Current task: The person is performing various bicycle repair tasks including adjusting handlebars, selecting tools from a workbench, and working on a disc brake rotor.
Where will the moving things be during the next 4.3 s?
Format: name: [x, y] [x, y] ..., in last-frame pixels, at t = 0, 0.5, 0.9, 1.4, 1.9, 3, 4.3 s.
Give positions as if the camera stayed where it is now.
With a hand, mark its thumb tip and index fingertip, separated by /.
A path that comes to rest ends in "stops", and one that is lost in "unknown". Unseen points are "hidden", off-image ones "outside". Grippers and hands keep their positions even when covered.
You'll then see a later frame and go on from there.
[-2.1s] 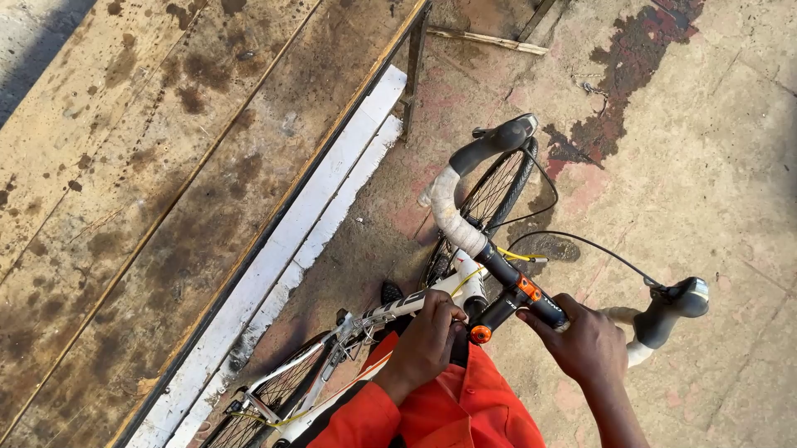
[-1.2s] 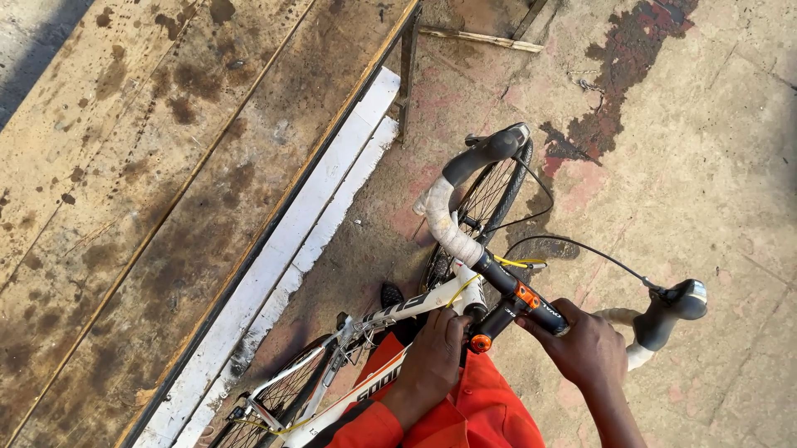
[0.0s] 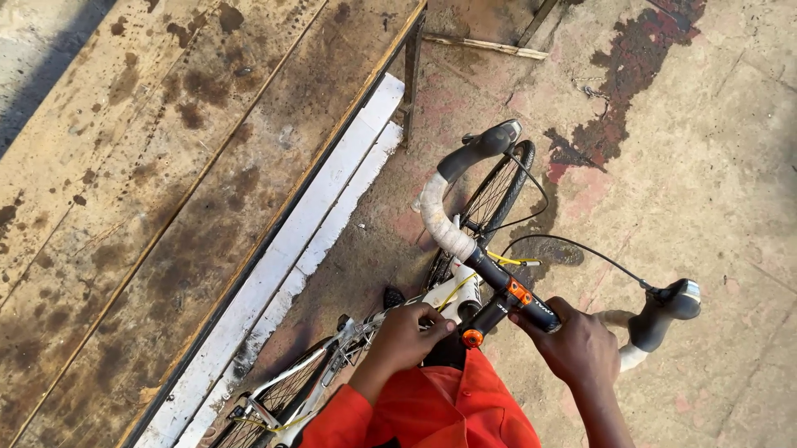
white road bicycle: [466, 286] [466, 285] [465, 284] [467, 284] [467, 285] [467, 286] [432, 269]
folding hex key multi-tool: [430, 324] [433, 321] [439, 317] [446, 314] hidden [443, 321] [478, 252]
left hand: [454, 325]/[443, 329] [459, 324]/[445, 325] [450, 324]/[451, 318] [446, 322]/[454, 312] [450, 319]/[458, 328] [459, 319]/[455, 329] [477, 251]/[489, 229]
right hand: [512, 315]/[548, 324] [515, 315]/[551, 326] [514, 314]/[549, 322] [513, 313]/[548, 323] [516, 316]/[552, 325] [514, 315]/[551, 324] [513, 298]/[522, 293]

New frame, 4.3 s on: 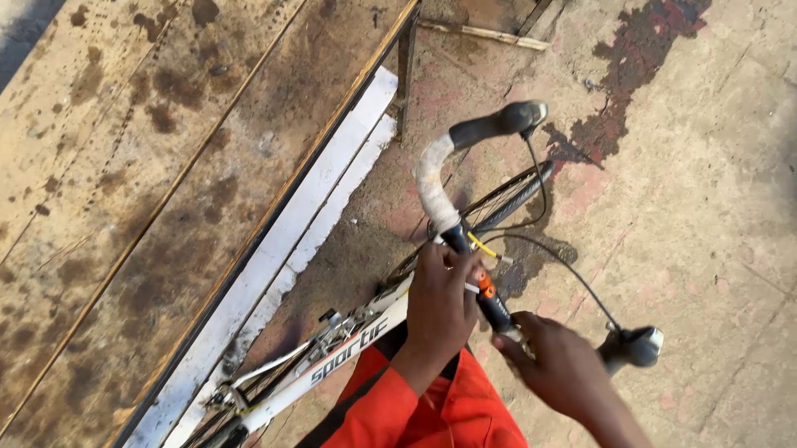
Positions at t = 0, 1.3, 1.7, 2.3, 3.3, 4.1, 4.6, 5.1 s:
white road bicycle: [417, 299] [417, 293] [417, 282] [428, 268] [468, 335] [476, 344] [466, 350] [461, 342]
folding hex key multi-tool: [466, 285] hidden hidden hidden [476, 372] [483, 377] [429, 248] [428, 237]
right hand: [502, 331]/[512, 323] [495, 219]/[497, 203] [504, 215]/[501, 190] [629, 271]/[595, 245] [629, 351]/[643, 355] [636, 364]/[649, 369] [629, 361]/[644, 367] [626, 358]/[640, 365]

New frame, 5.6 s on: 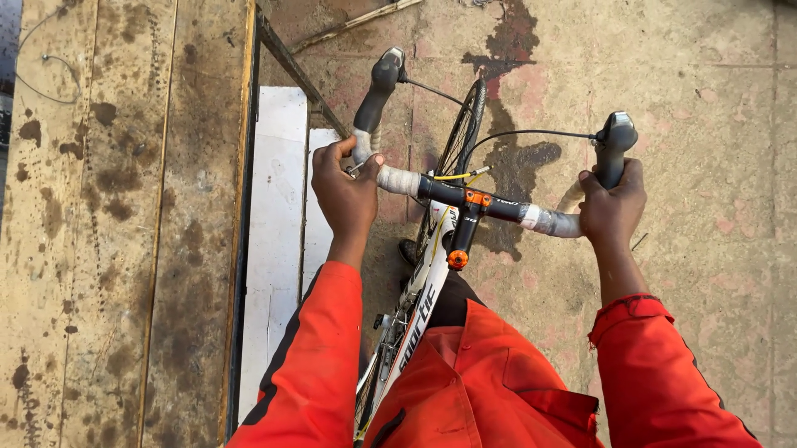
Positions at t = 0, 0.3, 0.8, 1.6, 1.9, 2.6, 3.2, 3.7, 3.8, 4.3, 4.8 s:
folding hex key multi-tool: [355, 167] [349, 166] [345, 166] [344, 175] [348, 174] [360, 215] [464, 315] [479, 333] [474, 321] [508, 284] [502, 281]
left hand: [379, 159]/[355, 142] [373, 158]/[350, 140] [368, 154]/[345, 137] [364, 158]/[340, 143] [370, 160]/[348, 139] [374, 202]/[365, 189] [445, 290]/[476, 272] [454, 318]/[477, 278] [446, 305]/[473, 278] [471, 254]/[446, 215] [472, 264]/[454, 209]
right hand: [592, 173]/[605, 169] [585, 168]/[600, 165] [580, 168]/[593, 165] [579, 162]/[594, 160] [585, 170]/[602, 171] [566, 184]/[593, 177] [457, 332]/[443, 307] [467, 343]/[448, 326] [475, 326]/[460, 320] [493, 278]/[492, 281] [486, 271]/[481, 269]

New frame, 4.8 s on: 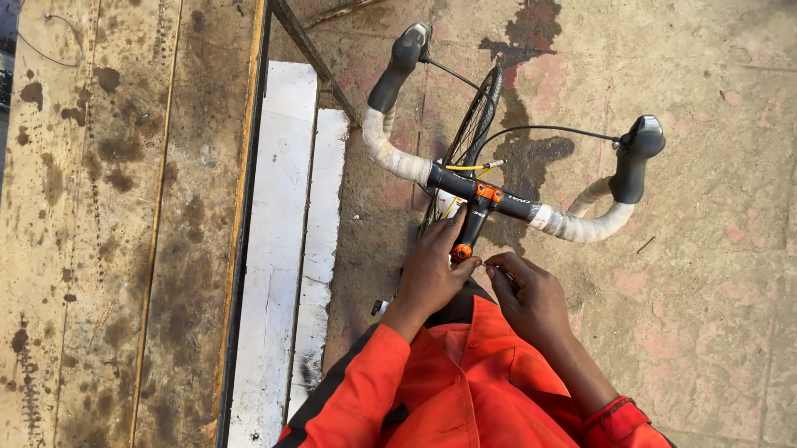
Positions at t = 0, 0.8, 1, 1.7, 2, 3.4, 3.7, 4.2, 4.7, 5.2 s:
folding hex key multi-tool: [508, 279] [483, 274] [480, 276] [479, 276] [478, 275] [485, 264] [485, 271] [483, 285] [470, 272] [465, 273]
left hand: [479, 259]/[463, 201] [453, 263]/[461, 201] [452, 264]/[460, 201] [454, 265]/[461, 203] [453, 265]/[462, 203] [448, 264]/[456, 202] [444, 265]/[457, 205] stops
right hand: [493, 267]/[487, 265] [475, 267]/[469, 263] [469, 271]/[465, 267] [475, 268]/[468, 264] [470, 268]/[465, 267] [464, 279]/[472, 252] [470, 273]/[478, 254] [469, 261]/[464, 285] [462, 275]/[477, 279] [459, 277]/[470, 266]

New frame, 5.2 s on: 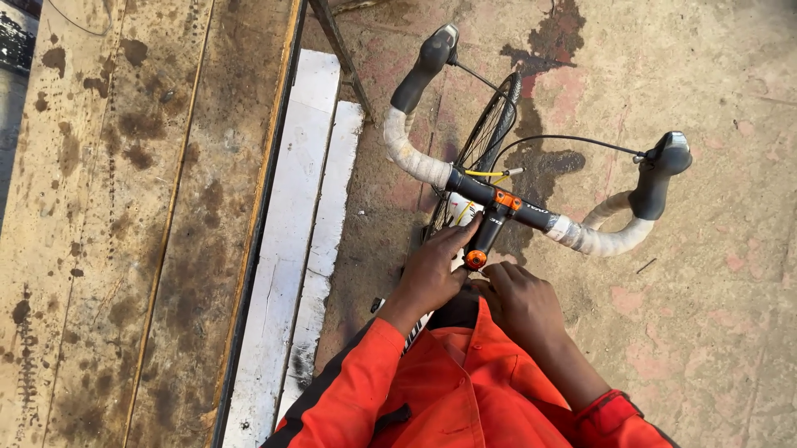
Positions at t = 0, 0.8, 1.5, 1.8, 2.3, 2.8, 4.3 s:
folding hex key multi-tool: [483, 283] hidden hidden [443, 257] [450, 255] [447, 253] hidden
left hand: [461, 268]/[481, 211] [451, 275]/[449, 233] [436, 266]/[444, 270] [451, 262]/[457, 249] [451, 253]/[455, 254] [450, 248]/[456, 249] [436, 263]/[443, 256]
right hand: [476, 286]/[489, 277] [482, 282]/[495, 295] [507, 252]/[498, 247] [497, 216]/[519, 195] stops

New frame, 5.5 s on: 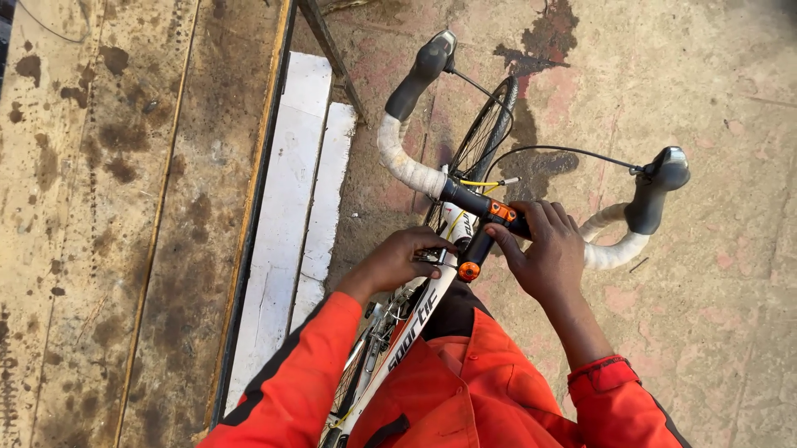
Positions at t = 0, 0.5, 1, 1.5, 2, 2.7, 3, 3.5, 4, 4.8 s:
folding hex key multi-tool: [431, 256] [438, 249] [441, 251] [444, 252] [447, 268] hidden hidden hidden hidden hidden
left hand: [443, 276]/[453, 248] [444, 267]/[449, 252] [436, 267]/[434, 251] [449, 258]/[444, 258] [443, 260]/[446, 259] [448, 239]/[448, 265] [443, 243]/[447, 264] [452, 243]/[457, 266] [448, 241]/[456, 278] [454, 246]/[448, 266]
right hand: [487, 226]/[512, 205] [485, 221]/[510, 202] [485, 222]/[508, 202] [480, 218]/[507, 199] [480, 218]/[507, 200] [483, 220]/[507, 203] [486, 220]/[511, 205] [491, 224]/[515, 207] [495, 226]/[518, 209] [512, 238]/[535, 217]

